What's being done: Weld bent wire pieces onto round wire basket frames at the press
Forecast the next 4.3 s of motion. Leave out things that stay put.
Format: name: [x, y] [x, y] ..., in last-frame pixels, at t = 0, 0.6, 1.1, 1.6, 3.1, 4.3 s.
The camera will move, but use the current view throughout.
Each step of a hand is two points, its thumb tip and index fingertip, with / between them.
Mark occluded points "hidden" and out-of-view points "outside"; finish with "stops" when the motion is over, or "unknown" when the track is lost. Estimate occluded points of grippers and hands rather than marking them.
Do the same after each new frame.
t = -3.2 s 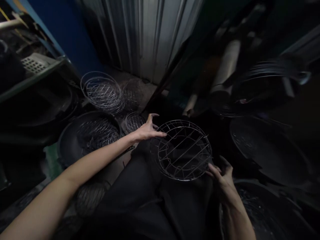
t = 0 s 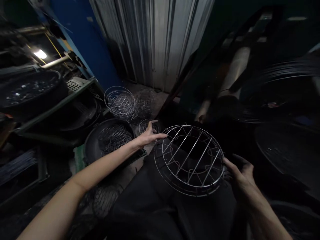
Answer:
round wire basket with barred grate: [190, 159] [183, 155] [182, 150] [173, 144] [163, 163] [160, 156]
left hand: [166, 134]/[158, 121] [161, 130]/[153, 121] [158, 131]/[149, 118] [149, 129]/[141, 119] [143, 156]/[136, 145] [151, 142]/[154, 120]
right hand: [221, 156]/[233, 155] [218, 147]/[228, 146] [218, 145]/[227, 143] [204, 134]/[212, 130] [182, 158]/[191, 145] [197, 162]/[197, 159]

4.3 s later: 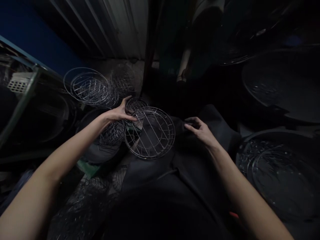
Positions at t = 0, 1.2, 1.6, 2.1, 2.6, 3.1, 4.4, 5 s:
round wire basket with barred grate: [150, 133] [148, 132] [146, 134] [145, 133] [144, 134] [153, 120] [164, 107] [164, 106]
left hand: [135, 122]/[131, 98] [134, 123]/[127, 99] [131, 123]/[124, 102] [129, 124]/[121, 102] [128, 124]/[120, 101] [136, 102]/[124, 78] [144, 85]/[129, 71] [144, 86]/[130, 72]
right hand: [185, 125]/[186, 122] [175, 125]/[181, 116] [169, 136]/[175, 123] [163, 136]/[172, 117] [163, 135]/[168, 119] [179, 110]/[181, 96] [188, 86]/[189, 76] [188, 87]/[188, 75]

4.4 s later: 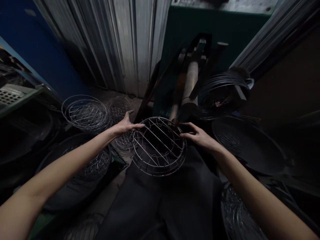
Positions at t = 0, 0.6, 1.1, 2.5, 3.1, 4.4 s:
round wire basket with barred grate: [158, 146] [159, 145] [160, 169] [169, 178] [172, 170] hidden
left hand: [145, 125]/[134, 111] [145, 126]/[134, 111] [145, 159]/[135, 127] [131, 187]/[135, 180] [137, 176]/[137, 165] [173, 239]/[172, 233]
right hand: [180, 134]/[179, 126] [179, 134]/[178, 125] [183, 172]/[195, 148] [189, 186]/[200, 175] [194, 201]/[194, 186] [173, 211]/[175, 209]

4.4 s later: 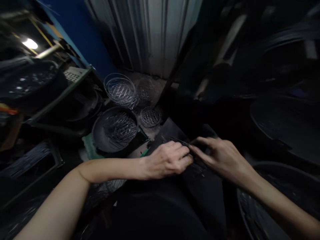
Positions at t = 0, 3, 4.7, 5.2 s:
open round frame of bent wire loops: [186, 155] [190, 145] [188, 145] [186, 149]
left hand: [188, 158]/[188, 158] [175, 120]/[177, 110] [177, 114]/[183, 115] [166, 130]/[170, 126]
right hand: [191, 146]/[192, 149] [232, 155]/[224, 155] unknown

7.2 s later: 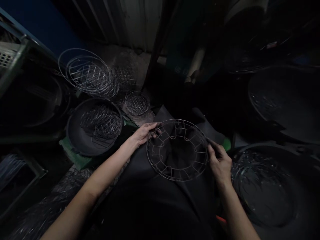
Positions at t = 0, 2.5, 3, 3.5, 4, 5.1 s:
open round frame of bent wire loops: [178, 150] [188, 150] [194, 148] [189, 155] [179, 167] [187, 171]
large wire ring: [178, 150] [189, 149] [194, 148] [191, 150] [183, 159] [192, 161]
right hand: [209, 146]/[207, 140] [229, 159]/[220, 151] [233, 177]/[221, 164] [225, 178]/[217, 166] [214, 182]/[205, 171] [221, 167]/[212, 144]

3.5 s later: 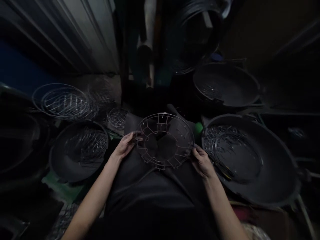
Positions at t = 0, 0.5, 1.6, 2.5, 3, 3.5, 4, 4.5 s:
open round frame of bent wire loops: [164, 141] [157, 152] [159, 149] [144, 129] [141, 132] stops
large wire ring: [165, 137] [159, 145] [160, 140] [144, 129] [141, 131] stops
left hand: [134, 132]/[139, 130] [142, 127]/[145, 127] [142, 131]/[144, 130] [122, 119]/[122, 124] [121, 124]/[123, 125] [121, 125]/[123, 127] [120, 126]/[123, 128] [120, 124]/[122, 126]
right hand: [193, 149]/[189, 144] [186, 155]/[182, 151] [177, 137]/[169, 124] [167, 129]/[164, 120] [160, 131]/[160, 127] [153, 146]/[154, 140] [148, 150]/[155, 139] [148, 151]/[155, 138]

